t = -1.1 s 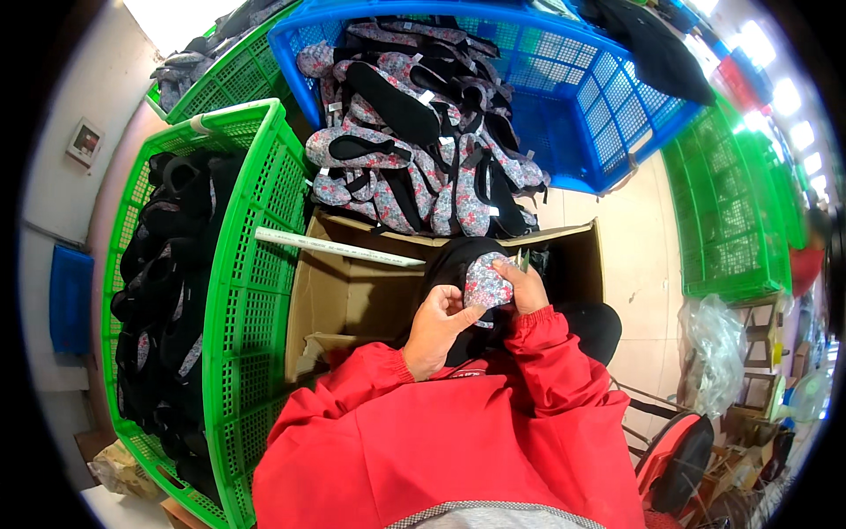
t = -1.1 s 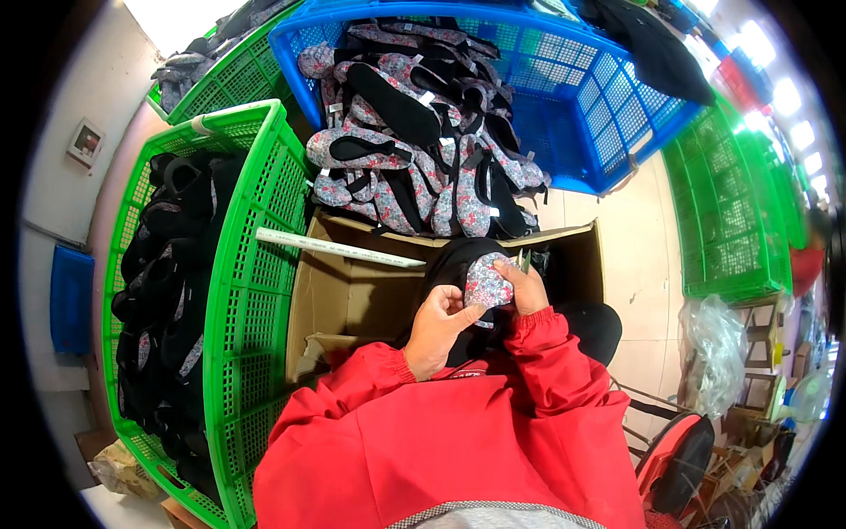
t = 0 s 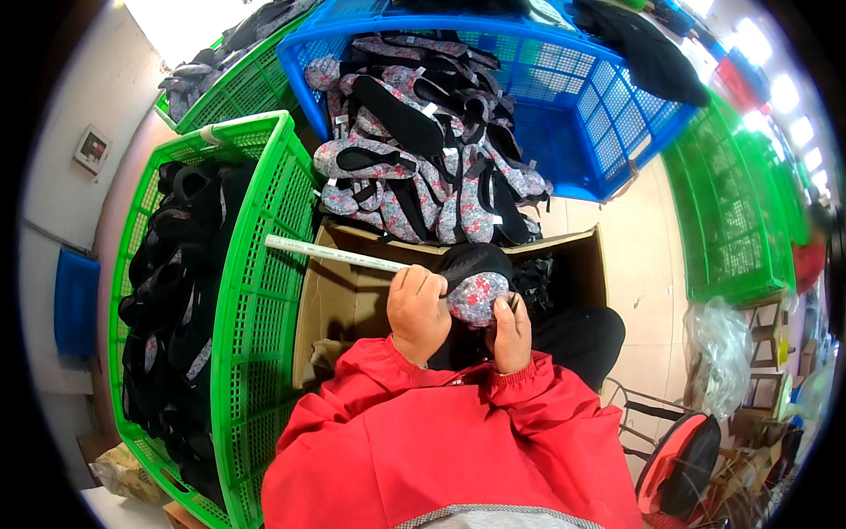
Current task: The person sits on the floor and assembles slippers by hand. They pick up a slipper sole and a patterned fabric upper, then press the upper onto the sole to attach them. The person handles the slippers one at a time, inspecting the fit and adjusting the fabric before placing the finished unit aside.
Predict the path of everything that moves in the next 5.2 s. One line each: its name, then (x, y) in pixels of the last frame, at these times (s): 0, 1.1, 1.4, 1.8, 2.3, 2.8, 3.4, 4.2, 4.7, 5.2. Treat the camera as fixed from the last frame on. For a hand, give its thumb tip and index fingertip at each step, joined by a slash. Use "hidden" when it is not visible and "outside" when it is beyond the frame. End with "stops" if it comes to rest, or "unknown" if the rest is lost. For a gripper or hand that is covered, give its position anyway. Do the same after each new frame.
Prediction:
black slipper with floral lining: (476, 299) (479, 289) (475, 291) (479, 282) (477, 278) (478, 277) (476, 286) (478, 295) (457, 316) (470, 333)
left hand: (436, 293)/(439, 289) (470, 315)/(469, 290) (470, 317)/(470, 289) (467, 285)/(467, 263) (459, 245)/(455, 244) (456, 245)/(450, 241) (445, 256)/(444, 258) (461, 276)/(470, 265) (420, 278)/(434, 229) (487, 326)/(471, 251)
right hand: (497, 300)/(490, 302) (511, 294)/(519, 279) (502, 305)/(503, 286) (501, 311)/(502, 287) (499, 308)/(499, 286) (498, 307)/(498, 286) (499, 310)/(498, 289) (506, 319)/(508, 305) (500, 338)/(498, 327) (493, 355)/(487, 340)

